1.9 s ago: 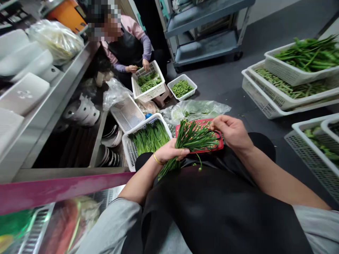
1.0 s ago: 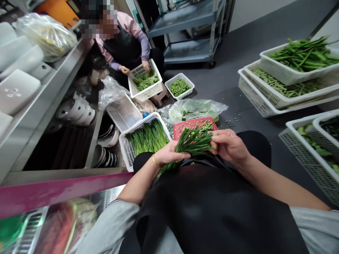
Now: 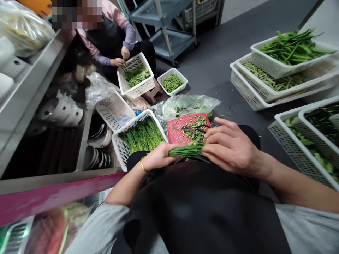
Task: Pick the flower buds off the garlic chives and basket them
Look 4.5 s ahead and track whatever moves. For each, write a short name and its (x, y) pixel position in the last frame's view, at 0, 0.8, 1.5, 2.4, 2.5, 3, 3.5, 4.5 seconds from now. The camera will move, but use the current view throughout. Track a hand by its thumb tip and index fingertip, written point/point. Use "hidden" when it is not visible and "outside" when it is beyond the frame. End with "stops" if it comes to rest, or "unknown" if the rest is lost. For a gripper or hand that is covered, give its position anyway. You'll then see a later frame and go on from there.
bunch of trimmed garlic chives: (179, 151) (157, 149) (158, 150) (160, 149) (158, 147) (124, 123) (134, 121) (151, 134)
left hand: (181, 157)/(188, 151) (169, 146)/(177, 139) (167, 148)/(176, 140) (169, 150)/(179, 143) (168, 147)/(176, 141) (120, 107)/(126, 110) (132, 109)/(133, 113) (151, 126)/(147, 128)
right hand: (204, 151)/(202, 153) (192, 148)/(193, 152) (195, 151)/(192, 149) (194, 144)/(195, 142) (200, 141)/(201, 140) (191, 137)/(192, 136) (176, 129)/(177, 131) (184, 97)/(183, 101)

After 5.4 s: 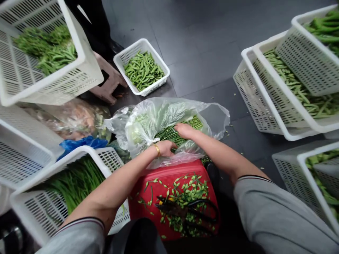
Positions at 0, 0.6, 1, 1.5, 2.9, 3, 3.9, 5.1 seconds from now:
bunch of garlic chives with flower buds: (177, 133) (177, 133) (175, 140) (179, 138) (173, 133) (173, 132) (167, 135) hidden
clear plastic bag: (175, 123) (173, 126) (171, 128) (174, 128) (167, 128) (167, 127) hidden hidden
left hand: (174, 157)/(176, 150) (174, 153)/(173, 145) (171, 158)/(172, 160) (175, 145)/(176, 131) (163, 135)/(166, 131) (162, 135)/(165, 131) (166, 139)/(168, 135) unknown
right hand: (181, 132)/(178, 129) (182, 140)/(177, 127) (184, 137)/(183, 135) (181, 135)/(179, 133) (200, 124)/(196, 117) (203, 121)/(199, 120) (183, 137)/(175, 133) unknown

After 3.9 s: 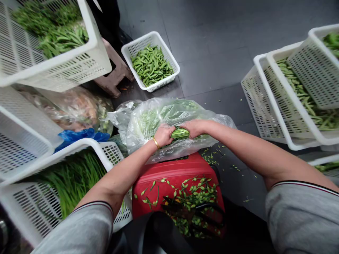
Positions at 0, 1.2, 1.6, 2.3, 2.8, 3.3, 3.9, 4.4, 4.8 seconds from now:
bunch of garlic chives with flower buds: (173, 133) hidden hidden outside outside outside outside outside hidden

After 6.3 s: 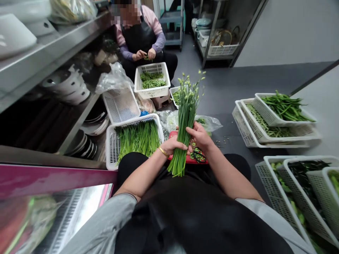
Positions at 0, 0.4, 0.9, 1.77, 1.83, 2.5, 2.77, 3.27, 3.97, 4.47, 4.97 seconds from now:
bunch of garlic chives with flower buds: (185, 127) (189, 123) (182, 127) (180, 129) (180, 129) (174, 126) (178, 129) (167, 135) (174, 133) stops
small handful of long budded chive stems: hidden hidden hidden hidden hidden hidden (237, 168) (213, 162) (209, 167) (213, 163) (229, 142)
left hand: (187, 150)/(190, 144) (191, 144)/(184, 139) (186, 147)/(183, 146) (179, 159)/(181, 153) (178, 160)/(180, 154) (177, 153)/(176, 148) (185, 151)/(181, 147) (173, 152)/(176, 147) (180, 156)/(187, 145) (181, 160)/(184, 152) (179, 158)/(181, 151)
right hand: (184, 129)/(184, 125) (189, 126)/(189, 125) (194, 126)/(197, 131) (215, 115)/(208, 119) (224, 110)/(209, 114) unknown

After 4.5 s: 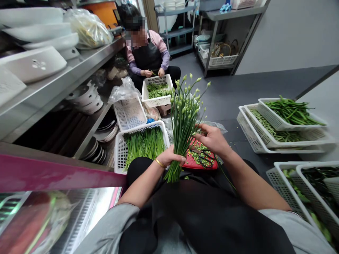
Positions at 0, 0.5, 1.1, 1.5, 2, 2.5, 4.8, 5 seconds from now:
bunch of garlic chives with flower buds: (181, 135) (180, 136) (179, 130) (180, 134) (177, 132) (179, 136) (174, 140) (174, 138)
small handful of long budded chive stems: (218, 164) (231, 142) (204, 146) (195, 148) (195, 154) (216, 140) hidden (288, 96)
left hand: (187, 161)/(190, 154) (185, 160)/(187, 154) (189, 144)/(187, 138) (192, 144)/(189, 142) (187, 149)/(185, 146) (185, 160)/(182, 155) (179, 159)/(178, 157) (181, 156)/(177, 156)
right hand: (193, 134)/(191, 131) (237, 97)/(237, 104) (196, 115)/(197, 125) (182, 130)/(183, 130) (188, 138)/(194, 144) (207, 115)/(206, 116) unknown

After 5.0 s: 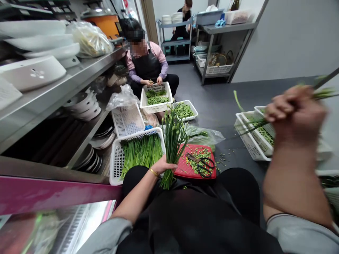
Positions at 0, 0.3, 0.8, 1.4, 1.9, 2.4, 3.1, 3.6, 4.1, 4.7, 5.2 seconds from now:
bunch of garlic chives with flower buds: (172, 148) (175, 152) (173, 150) (169, 149) (175, 153) (172, 155) (171, 156) (165, 149) (166, 149) (169, 151) (173, 152)
small handful of long budded chive stems: (283, 113) (205, 147) (254, 113) (227, 125) (211, 144) (224, 128) (244, 105) (242, 124) (239, 108) (225, 113) (203, 143)
left hand: (179, 168)/(175, 167) (181, 172)/(177, 170) (179, 169)/(174, 169) (177, 169)/(173, 169) (180, 176)/(175, 174) (175, 178)/(172, 176) (171, 180)/(172, 176) (171, 168)/(168, 167) (171, 167)/(169, 164) (173, 172)/(171, 169) (176, 171)/(173, 168)
right hand: (299, 86)/(281, 104) (193, 118)/(198, 124) (225, 104)/(226, 107) (246, 92)/(247, 103) (193, 121)/(196, 122) unknown

